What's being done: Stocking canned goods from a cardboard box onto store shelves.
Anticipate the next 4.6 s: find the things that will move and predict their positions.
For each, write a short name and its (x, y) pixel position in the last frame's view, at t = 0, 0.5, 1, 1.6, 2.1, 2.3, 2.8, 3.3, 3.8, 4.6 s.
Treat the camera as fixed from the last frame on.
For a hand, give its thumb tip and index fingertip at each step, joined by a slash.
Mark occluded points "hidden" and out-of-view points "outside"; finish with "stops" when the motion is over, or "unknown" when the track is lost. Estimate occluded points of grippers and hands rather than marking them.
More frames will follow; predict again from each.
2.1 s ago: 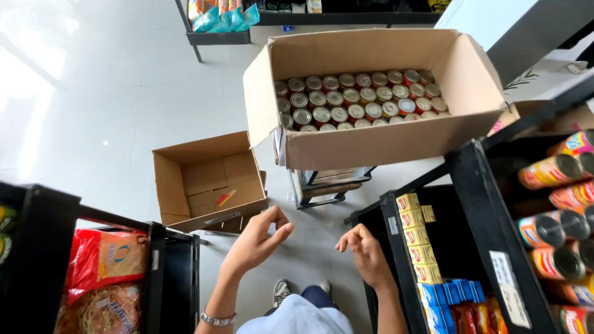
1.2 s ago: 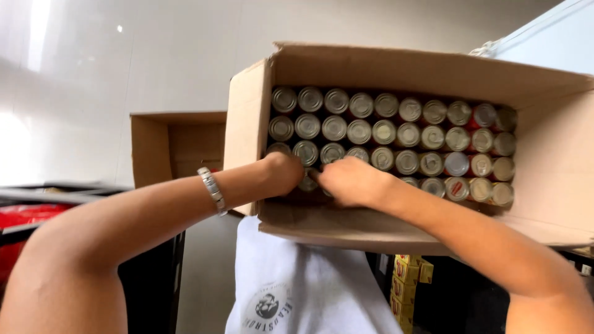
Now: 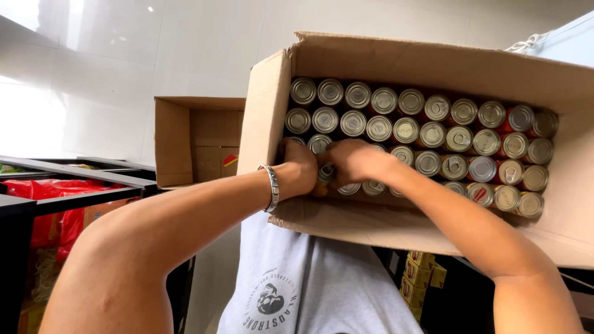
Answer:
orange Holiday can: (295, 176) (347, 165) (343, 222) outside outside outside outside outside outside outside
yellow Argentina can: (324, 176) (399, 160) (404, 250) outside outside outside outside outside outside outside
left hand: (295, 176)/(297, 163) (348, 186)/(350, 132) (340, 197)/(362, 192) outside outside outside outside outside outside outside
right hand: (333, 192)/(319, 161) (406, 170)/(373, 127) (455, 275)/(420, 213) outside outside outside outside outside outside outside

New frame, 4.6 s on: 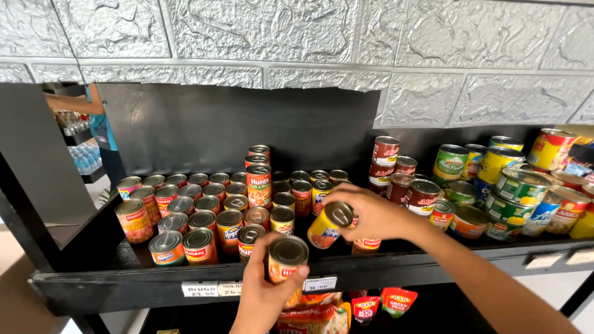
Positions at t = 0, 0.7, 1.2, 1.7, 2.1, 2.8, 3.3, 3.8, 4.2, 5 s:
orange Holiday can: (288, 269) (279, 223) (285, 227) (329, 278) (302, 253) outside (303, 332) (397, 268) (396, 253) (357, 160)
yellow Argentina can: (329, 225) (325, 208) (326, 213) stops
left hand: (305, 268)/(287, 240) (283, 208)/(276, 193) (286, 212)/(284, 198) (328, 264)/(314, 248) (315, 272)/(288, 240) outside outside outside/(347, 305) (407, 271)/(381, 236) (358, 164)/(350, 152)
right hand: (343, 231)/(324, 201) (330, 206)/(315, 189) (311, 196)/(304, 176) (339, 277)/(306, 245) (315, 257)/(288, 224) outside/(239, 323) outside/(305, 297) (402, 270)/(394, 233) (402, 261)/(402, 219) (366, 164)/(363, 152)

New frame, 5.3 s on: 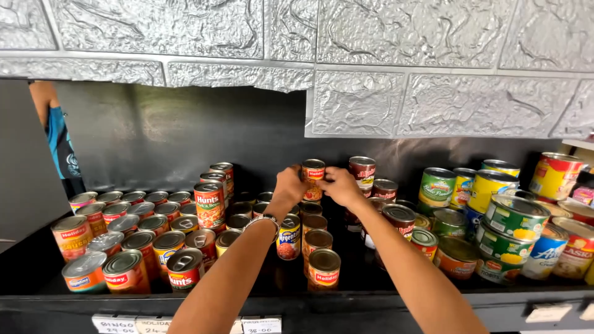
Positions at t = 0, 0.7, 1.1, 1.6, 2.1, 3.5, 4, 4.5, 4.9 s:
left hand: (310, 180)/(304, 170) (308, 185)/(302, 178) (296, 213)/(288, 191) outside unknown
right hand: (317, 182)/(316, 174) (316, 184)/(319, 176) (322, 219)/(324, 195) outside unknown

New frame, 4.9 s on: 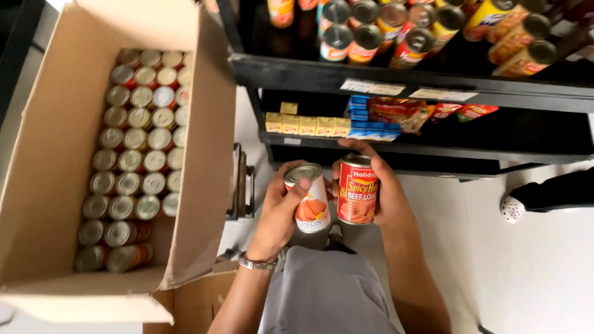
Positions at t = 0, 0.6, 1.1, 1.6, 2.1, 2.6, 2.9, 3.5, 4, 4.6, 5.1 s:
white Holiday luncheon meat can: (308, 198) (379, 151) (319, 158) (283, 101) (282, 21) (298, 20) (327, 31) (403, 127) (539, 155) (590, 130) outside
red Holiday spicy beef loaf can: (357, 190) (427, 146) (357, 146) (328, 98) outside outside stops
left hand: (306, 179)/(308, 166) (372, 128)/(383, 126) (319, 138)/(322, 129) (285, 86)/(286, 76) outside (296, 10)/outside (335, 30)/outside (407, 148)/(407, 118) (543, 172)/(539, 145) (574, 146)/(581, 115) outside
right hand: (379, 159)/(343, 145) (440, 121)/(416, 115) (354, 137)/(353, 114) (321, 113)/(322, 75) outside outside (338, 12)/outside (401, 131)/(413, 112) (538, 158)/(548, 137) (593, 142)/outside outside

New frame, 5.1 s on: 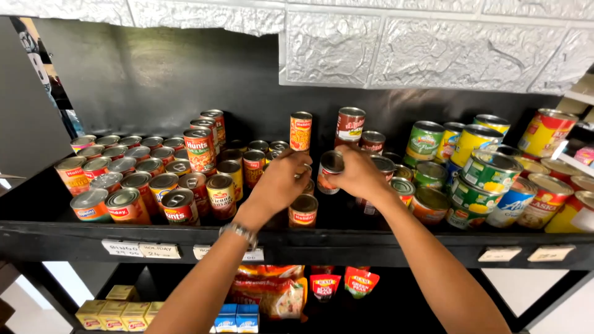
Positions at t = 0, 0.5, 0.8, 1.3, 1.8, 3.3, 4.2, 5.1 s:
white Holiday luncheon meat can: (329, 173) (322, 169) (322, 157) stops
left hand: (307, 172)/(309, 159) (308, 170)/(308, 166) (308, 168)/(310, 163) (88, 272)/(89, 238) outside outside outside outside
right hand: (324, 178)/(333, 152) (326, 151)/(337, 152) (325, 179)/(323, 179) (205, 285)/(204, 268) outside outside outside outside

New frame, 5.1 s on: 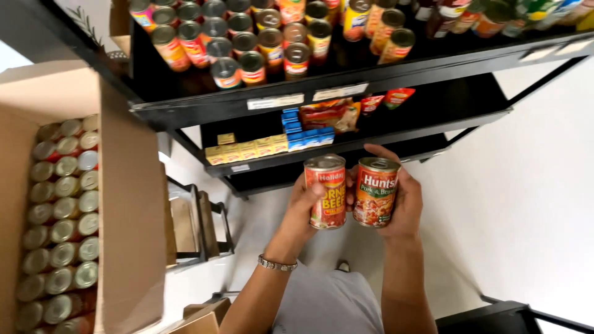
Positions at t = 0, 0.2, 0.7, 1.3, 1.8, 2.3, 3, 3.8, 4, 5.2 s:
Hunt's pork and beans can: (375, 192) (436, 195) (470, 187) (414, 171) (337, 170) (323, 109) (303, 12) stops
red Holiday corned beef can: (326, 192) (395, 195) (434, 192) (380, 180) (304, 179) (295, 131) (279, 47) (288, 61) (291, 61) (354, 97)
Hunt's pork and beans can: (296, 59) (296, 59) (296, 59) (296, 59) (296, 59) (296, 59) (296, 59) (311, 59) (310, 55) (314, 54)
left hand: (308, 180)/(340, 171) (398, 187)/(406, 175) (419, 176)/(435, 167) (355, 166)/(384, 159) (311, 175)/(293, 159) unknown
right hand: (405, 169)/(367, 147) (448, 179)/(430, 155) (499, 163)/(461, 150) (432, 143)/(403, 131) (328, 168)/(328, 148) (311, 117)/(322, 84) (293, 13)/outside (305, 70)/(314, 47) (306, 68)/(315, 41) (363, 101)/(371, 75)

